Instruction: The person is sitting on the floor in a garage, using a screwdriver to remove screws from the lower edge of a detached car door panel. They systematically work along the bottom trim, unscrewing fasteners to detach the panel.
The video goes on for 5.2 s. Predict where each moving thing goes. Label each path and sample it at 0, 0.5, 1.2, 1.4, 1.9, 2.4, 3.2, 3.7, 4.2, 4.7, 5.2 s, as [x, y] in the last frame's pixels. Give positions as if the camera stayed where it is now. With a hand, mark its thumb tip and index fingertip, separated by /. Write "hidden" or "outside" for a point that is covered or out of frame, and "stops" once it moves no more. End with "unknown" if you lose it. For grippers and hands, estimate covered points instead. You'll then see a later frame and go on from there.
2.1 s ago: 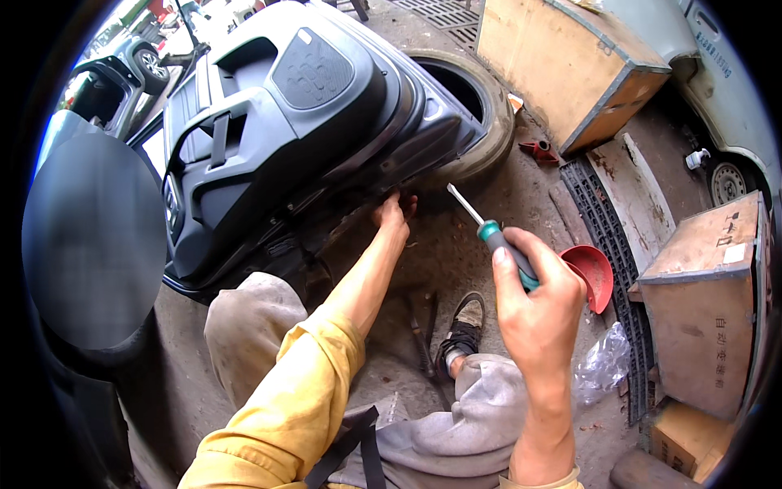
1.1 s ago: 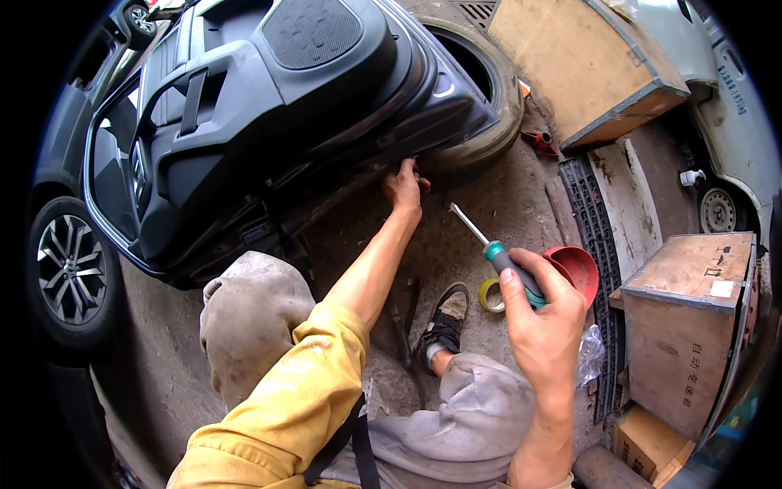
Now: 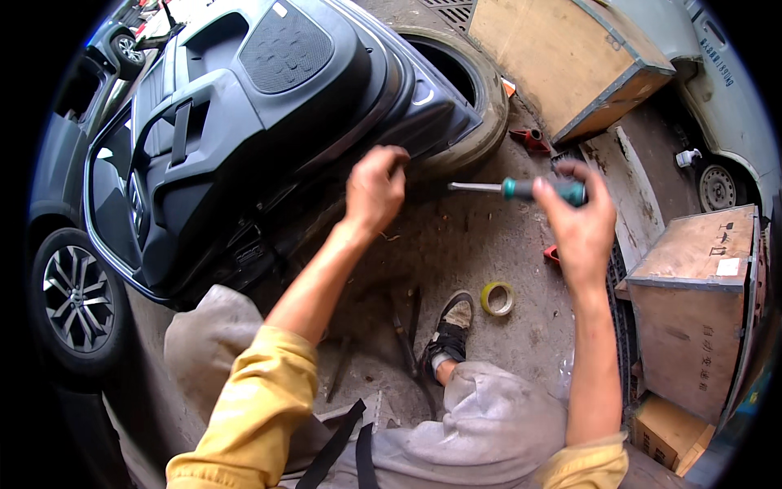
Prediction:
green and gray handled screwdriver: [513, 188] [494, 152] [484, 128] [482, 128] [490, 127] [485, 131] [514, 133] [473, 144] [506, 143] [469, 154] [478, 144]
left hand: [402, 163]/[407, 154] [348, 45]/[349, 25] stops
right hand: [540, 183]/[561, 170] [538, 118]/[538, 123] [528, 94]/[519, 106] [519, 94]/[516, 103] [545, 100]/[537, 107] [529, 110]/[519, 116] [538, 115]/[532, 122] [502, 125]/[501, 127] [532, 128]/[525, 133] [504, 135]/[502, 139] [517, 132]/[511, 137]

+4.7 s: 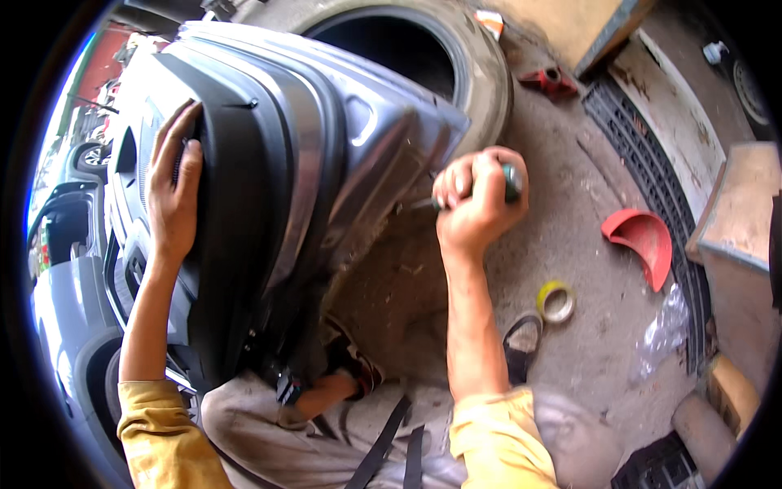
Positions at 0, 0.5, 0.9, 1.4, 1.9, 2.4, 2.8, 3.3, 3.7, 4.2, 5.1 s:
green and gray handled screwdriver: [441, 202] [446, 190] [437, 203] [440, 187] [429, 217] [436, 234] [378, 304] [355, 295] [405, 236] [374, 279] [398, 210]
left hand: [193, 140]/[196, 101] [190, 145]/[191, 106] [182, 144]/[185, 105] [182, 139]/[185, 102] [175, 135]/[178, 103] [174, 131]/[178, 103] [187, 125]/[190, 96] [205, 152]/[193, 113] [206, 151]/[196, 115] [203, 154]/[195, 119] [199, 151]/[193, 116]
right hand: [490, 141]/[490, 150] [509, 142]/[501, 152] [487, 149]/[486, 155] [421, 164]/[424, 170] [449, 180]/[442, 187] [489, 206]/[483, 205] [370, 323]/[391, 300] [348, 309]/[368, 282] [400, 248]/[417, 222] [373, 275]/[389, 252] [374, 240]/[383, 223]

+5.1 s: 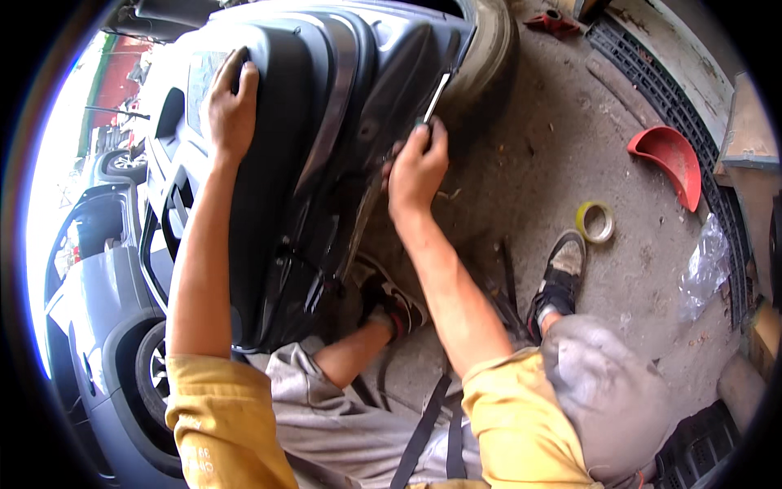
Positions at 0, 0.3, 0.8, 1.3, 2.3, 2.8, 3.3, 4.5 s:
green and gray handled screwdriver: [423, 125] [406, 150] [386, 190] [451, 118] [450, 117] [437, 130] [451, 108] hidden
right hand: [402, 150]/[410, 142] [396, 158]/[406, 149] [388, 173]/[389, 165] [446, 102]/[446, 114] [454, 140]/[456, 136] [452, 148]/[455, 142] [450, 137]/[458, 136] [382, 260]/[382, 247]

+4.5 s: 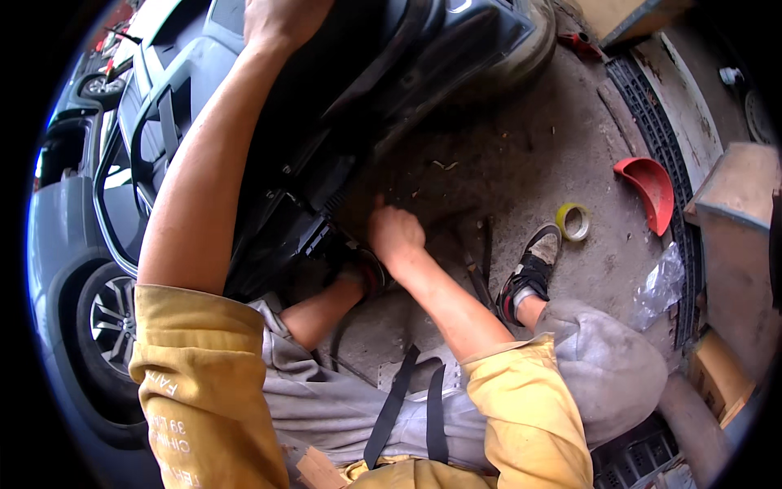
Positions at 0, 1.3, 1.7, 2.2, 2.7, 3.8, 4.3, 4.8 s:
green and gray handled screwdriver: hidden [415, 142] [414, 251] [483, 255] [481, 266] [468, 270] [478, 266] [475, 275]
left hand: outside outside outside [365, 228]/[373, 208] [397, 305]/[389, 297] [409, 316]/[405, 310] [370, 263]/[345, 237] [358, 243]/[337, 221]
right hand: [380, 213]/[381, 201] [416, 166]/[413, 164] [414, 264]/[415, 262] [479, 260]/[482, 257] [472, 267]/[477, 264] [463, 269]/[470, 267] [470, 269]/[475, 267] [471, 276]/[473, 276]

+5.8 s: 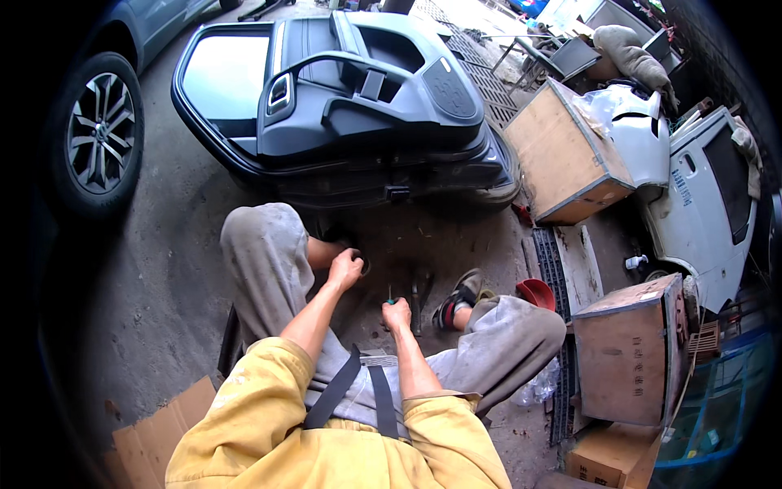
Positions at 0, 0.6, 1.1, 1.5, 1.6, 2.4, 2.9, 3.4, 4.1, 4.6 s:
green and gray handled screwdriver: [391, 302] [369, 267] [373, 239] [374, 233] [372, 234] [372, 230] [365, 220] [369, 219] [362, 216] [376, 218]
left hand: [354, 261]/[354, 254] [342, 255]/[346, 253] [363, 222]/[367, 225] [360, 221]/[364, 223] [356, 219]/[359, 220] [340, 218]/[343, 218] [359, 220]/[361, 217] [360, 220]/[363, 218] [356, 217]/[361, 216] [369, 217]/[372, 213]
right hand: [382, 303]/[388, 300] [367, 272]/[375, 261] [373, 243]/[378, 235] [374, 236]/[380, 228] [374, 237]/[380, 229] [375, 234]/[379, 224] [372, 235]/[369, 219] [370, 236]/[365, 218] [356, 227]/[359, 219] [379, 225]/[374, 213]

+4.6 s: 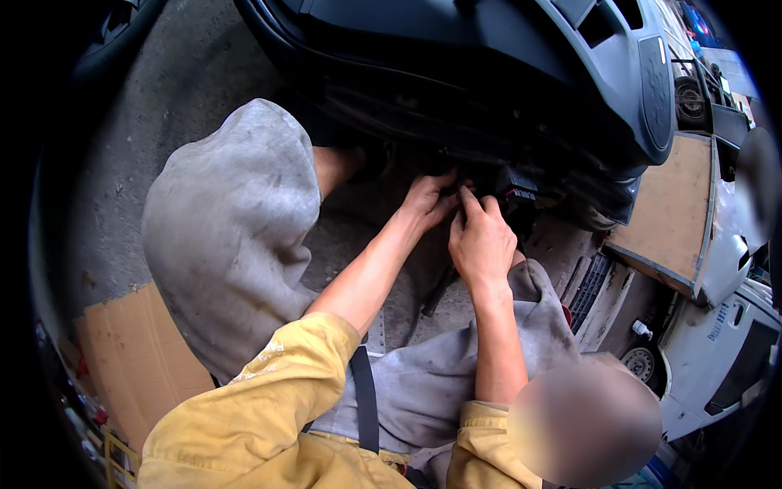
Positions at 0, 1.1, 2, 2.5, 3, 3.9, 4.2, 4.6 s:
green and gray handled screwdriver: [464, 198] [464, 197] [452, 193] [460, 196] [453, 186] stops
right hand: [463, 212]/[466, 188] [466, 213]/[468, 186] [455, 203]/[458, 176] [461, 208]/[467, 180] [441, 210]/[448, 181] [451, 218]/[455, 185] [452, 218]/[457, 187] [451, 203]/[455, 176]

